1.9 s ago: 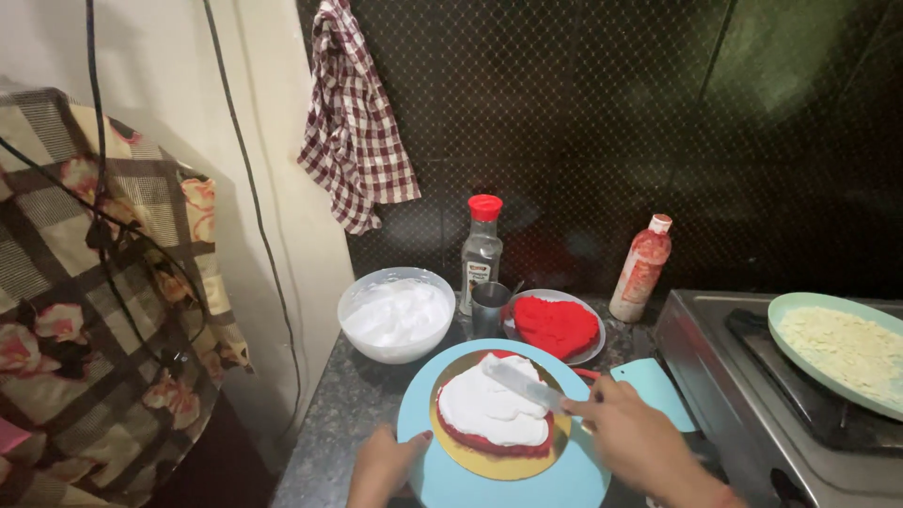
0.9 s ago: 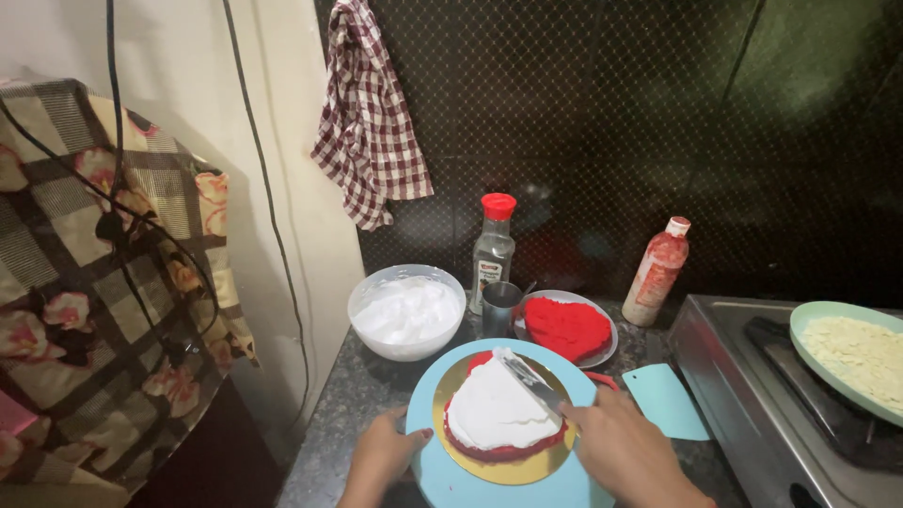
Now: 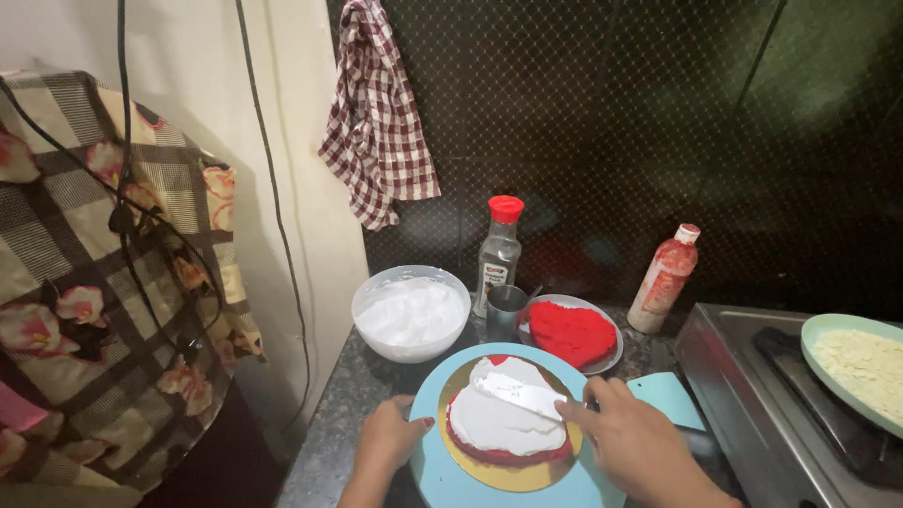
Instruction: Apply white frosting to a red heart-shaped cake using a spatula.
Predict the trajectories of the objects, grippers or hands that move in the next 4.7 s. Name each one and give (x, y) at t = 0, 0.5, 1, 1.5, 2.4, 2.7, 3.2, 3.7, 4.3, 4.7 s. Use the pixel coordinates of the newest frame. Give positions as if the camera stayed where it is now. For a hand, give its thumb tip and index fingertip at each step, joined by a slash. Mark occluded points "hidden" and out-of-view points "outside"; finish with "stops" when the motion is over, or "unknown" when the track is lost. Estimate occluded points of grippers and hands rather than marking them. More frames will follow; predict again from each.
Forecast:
metal offset spatula with black handle: (553, 406) (545, 406) (580, 412) (565, 428) (561, 417) (556, 408) (583, 447) (632, 411) (654, 440) (679, 452)
white-frosted red heart cake on gold board: (508, 413) (506, 410) (506, 407) (513, 414) (522, 419) (521, 418) (527, 417) (531, 422) stops
left hand: (428, 423)/(414, 400) (428, 424)/(415, 402) (428, 416)/(412, 397) (434, 408)/(419, 397) (427, 418)/(410, 412) (428, 419)/(411, 413) (430, 408)/(407, 409) (436, 403)/(414, 401) (440, 393)/(416, 398) (440, 393)/(416, 397)
right hand: (593, 435)/(558, 404) (577, 435)/(556, 407) (629, 455)/(595, 426) (615, 468)/(578, 441) (599, 436)/(560, 415) (595, 433)/(559, 409) (636, 482)/(594, 452) (676, 424)/(658, 419) (693, 445)/(675, 443) (729, 453)/(711, 455)

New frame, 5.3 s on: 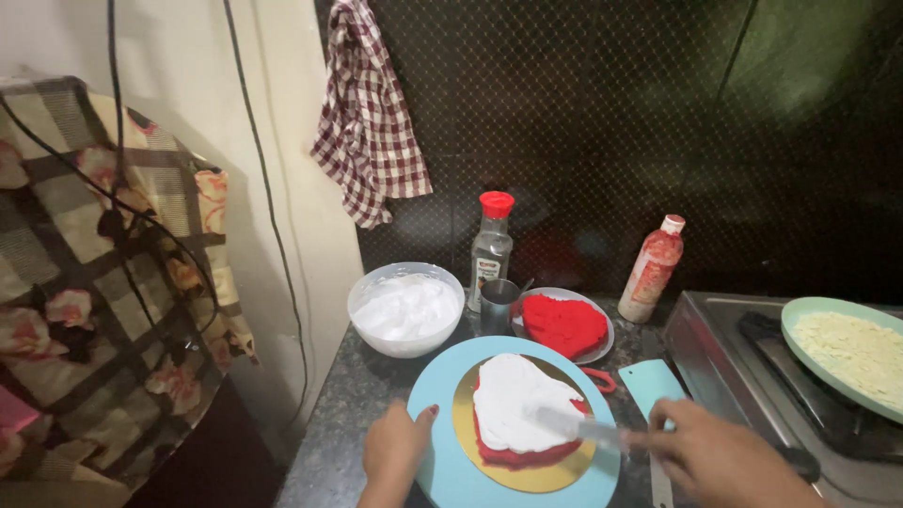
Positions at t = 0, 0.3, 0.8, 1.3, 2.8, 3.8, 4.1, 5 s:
metal offset spatula with black handle: (612, 436) (614, 421) (581, 441) (551, 411) (398, 316) (435, 318) (544, 367) (611, 457)
light blue cake turntable: (514, 426) (508, 426) (501, 425) (484, 411) (466, 375) (466, 375) (466, 375) (510, 428)
white-frosted red heart cake on gold board: (526, 411) (521, 409) (509, 408) (495, 396) (485, 376) (485, 376) (485, 376) (519, 412)
left hand: (433, 411)/(404, 416) (431, 424)/(404, 431) (428, 432)/(393, 428) (418, 417)/(403, 399) (351, 334)/(339, 316) (355, 354)/(342, 324) (411, 395)/(407, 382) (439, 429)/(422, 426)
right hand: (653, 460)/(651, 446) (663, 446)/(626, 422) (624, 469)/(591, 450) (589, 446)/(560, 413) (411, 313)/(399, 315) (447, 311)/(433, 311) (564, 372)/(550, 371) outside/(621, 465)

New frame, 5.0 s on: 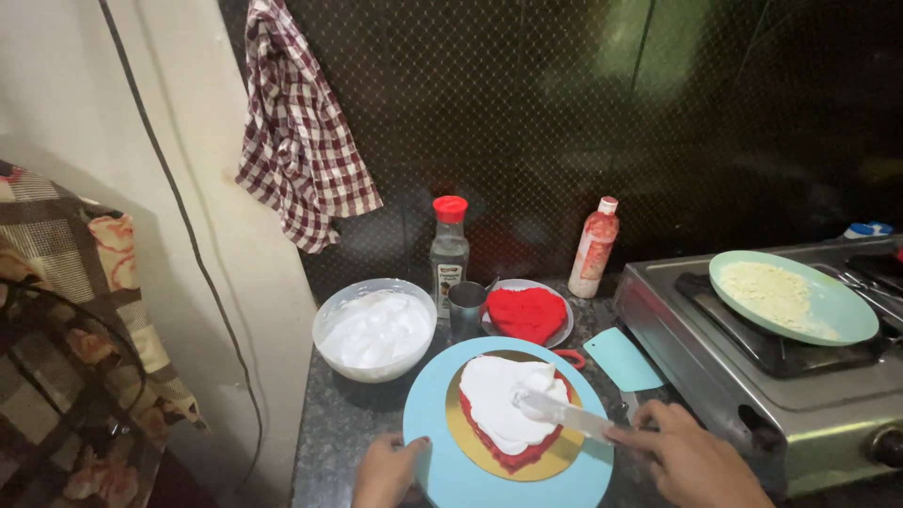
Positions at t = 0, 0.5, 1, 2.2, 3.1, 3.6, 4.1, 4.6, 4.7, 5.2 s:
metal offset spatula with black handle: (595, 426) (586, 397) (581, 390) (568, 395) (583, 386) (569, 393) (590, 383) (568, 403) (569, 419) (547, 376)
light blue cake turntable: (508, 426) (508, 421) (504, 420) (499, 410) (494, 407) stops
white-frosted red heart cake on gold board: (512, 408) (508, 405) (501, 401) (494, 395) (495, 398) stops
left hand: (424, 441)/(404, 442) (422, 435)/(397, 430) (423, 425)/(395, 416) (425, 438)/(402, 415) (417, 413)/(401, 417) (417, 407)/(403, 418) (416, 404)/(403, 416) (416, 394)/(405, 406) (418, 389)/(405, 402) (419, 383)/(408, 396)
right hand: (652, 469)/(604, 431) (621, 433)/(591, 405) (610, 421)/(586, 398) (607, 417)/(579, 397) (618, 413)/(585, 395) (622, 421)/(580, 398) (637, 410)/(604, 391) (607, 421)/(573, 403) (613, 433)/(572, 417) (583, 391)/(547, 377)

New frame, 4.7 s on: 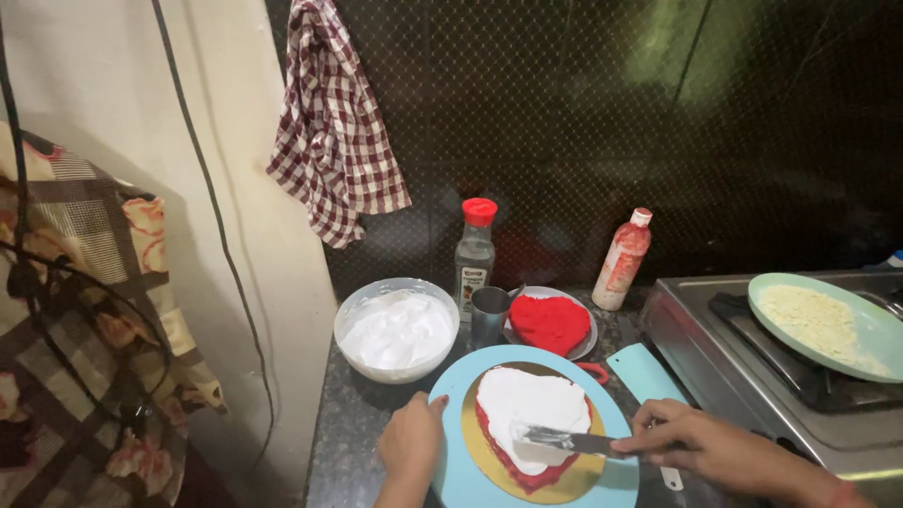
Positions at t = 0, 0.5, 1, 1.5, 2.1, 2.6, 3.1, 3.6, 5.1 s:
metal offset spatula with black handle: (601, 444) (578, 397) (577, 401) (605, 404) (612, 442) (610, 473) (605, 467) (577, 409) (464, 330)
light blue cake turntable: (532, 433) (532, 432) (533, 433) (532, 437) (533, 439) (529, 441) (529, 440) (525, 420) (514, 398)
white-frosted red heart cake on gold board: (533, 422) (535, 425) (534, 425) (533, 427) (532, 427) (529, 427) (527, 427) (525, 421) (523, 398)
left hand: (442, 398)/(427, 410) (443, 392)/(430, 404) (442, 395)/(428, 406) (442, 396)/(429, 409) (439, 405)/(427, 419) (436, 421)/(423, 434) (436, 424)/(422, 437) (409, 399)/(384, 402) (335, 357)/(344, 354)
right hand: (648, 464)/(604, 442) (616, 416)/(578, 398) (617, 421)/(582, 402) (655, 433)/(610, 412) (670, 478)/(624, 450) (679, 504)/(625, 481) (672, 497)/(614, 469) (618, 432)/(586, 417) (481, 325)/(464, 327)

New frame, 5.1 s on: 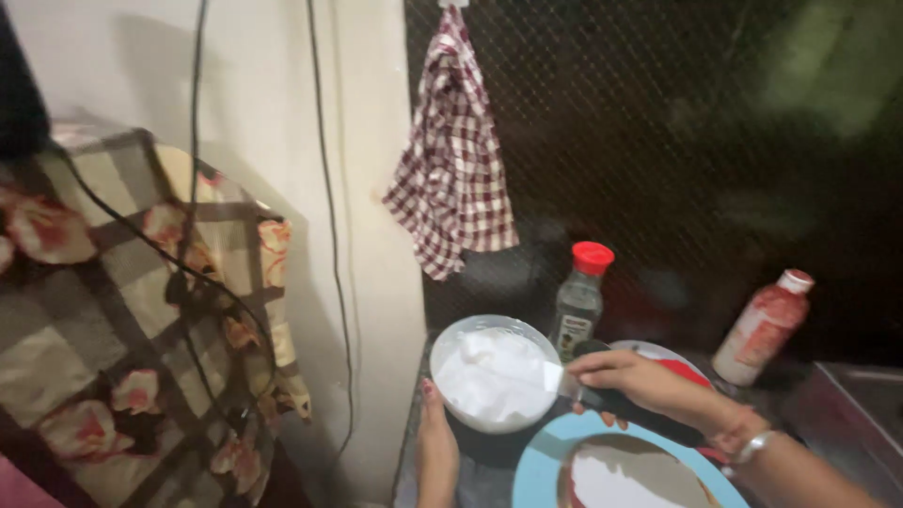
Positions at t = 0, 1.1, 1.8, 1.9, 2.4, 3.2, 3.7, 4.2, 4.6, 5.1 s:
metal offset spatula with black handle: (567, 384) outside (724, 493) (715, 495) (738, 493) outside outside outside outside outside
light blue cake turntable: (624, 477) outside outside outside outside outside outside outside outside outside
white-frosted red heart cake on gold board: (636, 480) outside outside outside outside outside outside outside outside outside
left hand: (426, 390)/(432, 384) (516, 503)/(504, 484) (528, 498)/(512, 491) (525, 494)/(510, 490) (532, 486)/(513, 482) (530, 466)/(508, 464) (537, 479)/(515, 472) (538, 503)/(509, 493) (533, 497)/(511, 504) (538, 507)/(507, 494)
right hand: (589, 383)/(567, 379) outside outside/(743, 507) outside/(729, 502) outside/(758, 506) outside outside outside outside outside

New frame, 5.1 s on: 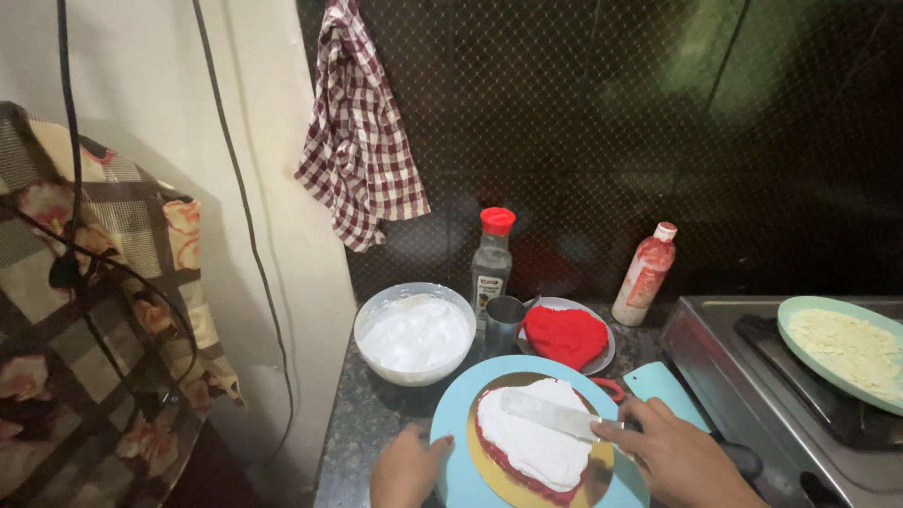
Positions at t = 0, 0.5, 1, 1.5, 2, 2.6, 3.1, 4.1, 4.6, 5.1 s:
metal offset spatula with black handle: (584, 426) (584, 428) (602, 409) (569, 385) (437, 327) (454, 342) (601, 380) (618, 432) (593, 421) (598, 417)
light blue cake turntable: (538, 442) (539, 435) (541, 434) (531, 416) (531, 416) (531, 416) (531, 416) (545, 424) stops
white-frosted red heart cake on gold board: (536, 436) (534, 430) (535, 428) (531, 410) (531, 410) (531, 410) (531, 410) (538, 423) stops
left hand: (448, 441)/(425, 437) (446, 447)/(427, 436) (447, 457)/(426, 445) (409, 375)/(374, 375) (329, 310)/(348, 314) (324, 321)/(340, 318) (367, 309)/(362, 307) (448, 404)/(436, 378) (431, 381)/(433, 379) (431, 378)/(452, 386)
right hand: (628, 457)/(591, 430) (641, 465)/(594, 429) (644, 445)/(608, 413) (595, 390)/(582, 380) (452, 329)/(441, 331) (465, 336)/(451, 336) (625, 382)/(609, 377) (677, 467)/(630, 440) (631, 442)/(597, 415) (646, 439)/(602, 421)

